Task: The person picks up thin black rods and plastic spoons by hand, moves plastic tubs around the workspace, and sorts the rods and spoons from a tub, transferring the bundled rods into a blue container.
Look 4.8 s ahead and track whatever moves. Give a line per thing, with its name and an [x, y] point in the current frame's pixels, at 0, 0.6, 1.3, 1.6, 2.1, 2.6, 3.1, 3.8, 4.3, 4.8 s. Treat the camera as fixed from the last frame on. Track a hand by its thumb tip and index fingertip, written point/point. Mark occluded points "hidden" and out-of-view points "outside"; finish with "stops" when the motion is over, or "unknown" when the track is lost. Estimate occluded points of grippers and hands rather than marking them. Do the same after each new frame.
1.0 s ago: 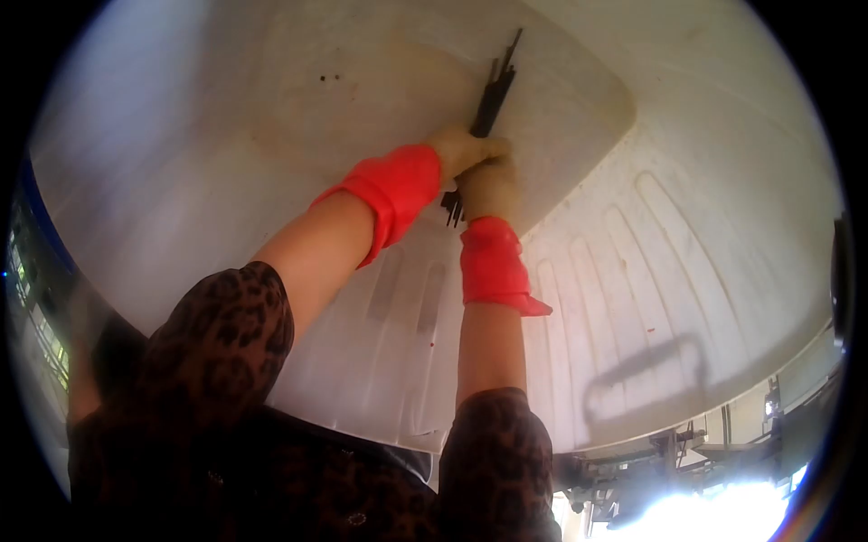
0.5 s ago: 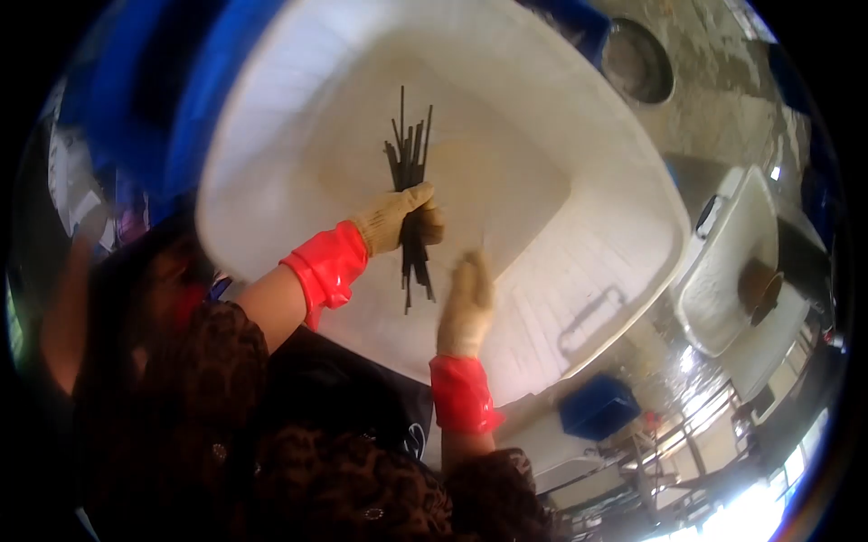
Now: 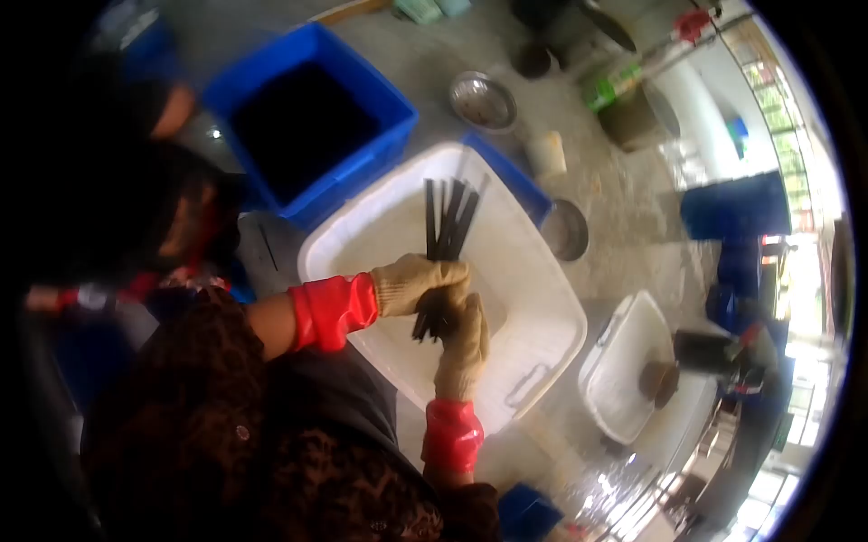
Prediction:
bundle of thin black rods: [442, 260] [435, 340] [376, 159] hidden hidden hidden hidden hidden hidden hidden
large white plastic tub with blue handles: [448, 285] [448, 285] [448, 285] [448, 285] [454, 273] [478, 273] [517, 413] [466, 498] outside outside
left hand: [463, 272]/[464, 291] [432, 386]/[418, 380] [393, 177]/[382, 185] [329, 166]/[328, 159] [332, 221]/[320, 194] [337, 165]/[366, 151] [484, 380]/[516, 355] [549, 444]/[549, 433] [516, 524]/[508, 517] outside
right hand: [471, 324]/[473, 310] [540, 286]/[524, 264] [526, 333]/[507, 332] [414, 433]/[409, 446] [396, 338]/[383, 338] [420, 322]/[399, 312] [558, 361]/[561, 360] [457, 511]/[458, 517] outside [265, 512]/[272, 523]

